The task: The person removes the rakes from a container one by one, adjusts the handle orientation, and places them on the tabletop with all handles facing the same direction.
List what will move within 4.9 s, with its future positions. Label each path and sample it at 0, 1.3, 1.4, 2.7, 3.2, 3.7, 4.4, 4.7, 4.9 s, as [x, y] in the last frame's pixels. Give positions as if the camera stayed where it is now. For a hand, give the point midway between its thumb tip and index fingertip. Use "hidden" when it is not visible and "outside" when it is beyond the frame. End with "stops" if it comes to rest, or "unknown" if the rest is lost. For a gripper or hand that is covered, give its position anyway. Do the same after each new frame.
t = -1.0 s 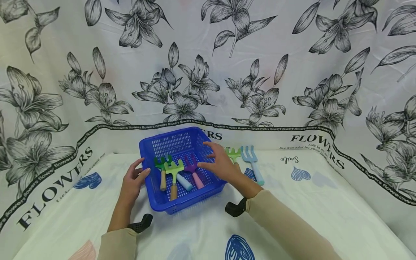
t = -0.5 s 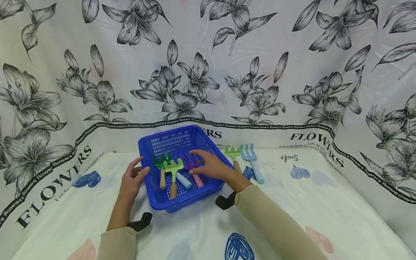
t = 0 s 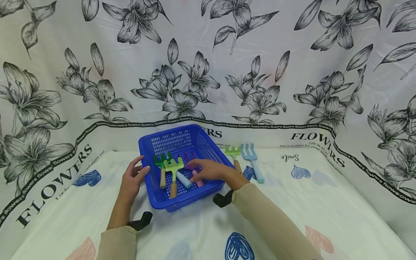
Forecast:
purple rake with pink handle: [194, 172] [193, 170] [193, 169] [198, 162] [196, 160] [196, 158] [202, 154] [209, 149] [214, 143]
right hand: [183, 175] [185, 182] [186, 181] [193, 160] [193, 158] [196, 153] [209, 147] [218, 144] [225, 140]

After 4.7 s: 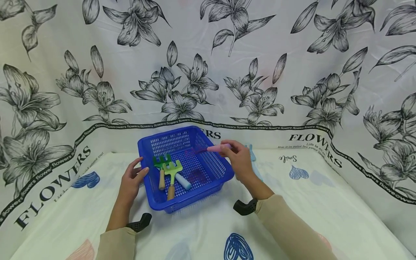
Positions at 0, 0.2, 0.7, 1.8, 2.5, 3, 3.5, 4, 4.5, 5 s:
purple rake with pink handle: [208, 149] [213, 144] [230, 138] [263, 155] [271, 158] [271, 161] [269, 162] stops
right hand: [217, 144] [224, 141] [240, 138] [268, 155] [276, 160] [279, 170] [275, 174] [274, 175] [274, 177] [274, 170]

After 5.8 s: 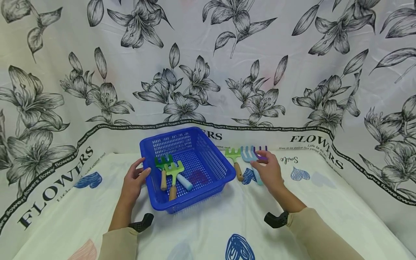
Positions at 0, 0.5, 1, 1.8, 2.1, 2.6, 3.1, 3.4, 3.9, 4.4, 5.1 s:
light blue rake: [179, 177] [179, 177] [179, 177] [179, 177] [179, 177] [179, 177] [180, 178] [182, 176] [182, 175] [186, 166] [187, 157]
right hand: [250, 157] [233, 154] [215, 158] [188, 157] [179, 164] [175, 178] [176, 186] [177, 185] [177, 185] [183, 168] [191, 156]

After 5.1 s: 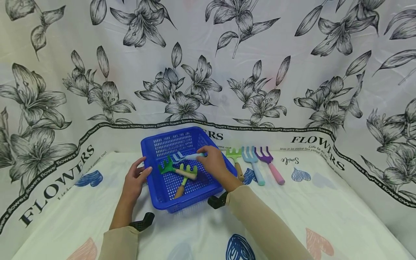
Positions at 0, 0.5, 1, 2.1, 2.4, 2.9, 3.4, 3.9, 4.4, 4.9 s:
light blue rake: [188, 157] [194, 153] [206, 145] [246, 139] [256, 143] [271, 151] [282, 156] [288, 158] stops
right hand: [192, 155] [197, 149] [214, 141] [261, 142] [272, 146] [284, 154] [296, 160] [302, 162] [303, 167] [301, 175]

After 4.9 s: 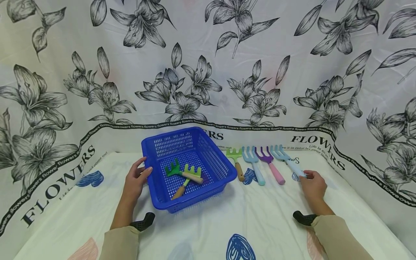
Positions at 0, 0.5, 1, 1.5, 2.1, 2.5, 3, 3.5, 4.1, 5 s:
right hand: [301, 175] [300, 177] [300, 172] [285, 162] [262, 154] [246, 149] [224, 149] [205, 152] [188, 159] [184, 180]

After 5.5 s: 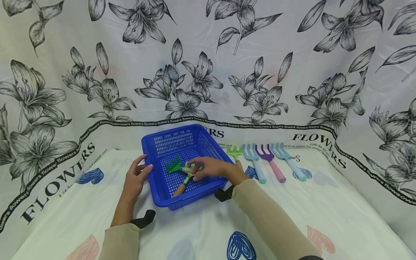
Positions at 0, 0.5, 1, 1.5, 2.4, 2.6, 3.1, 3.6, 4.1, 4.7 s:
dark green rake with wooden handle: [183, 169] [188, 164] [189, 163] [190, 161] [215, 139] [222, 137] [243, 140] [264, 145] [280, 150] [294, 156]
right hand: [185, 173] [191, 156] [194, 159] [195, 154] [223, 139] [231, 138] [252, 142] [274, 147] [288, 151] [302, 158]

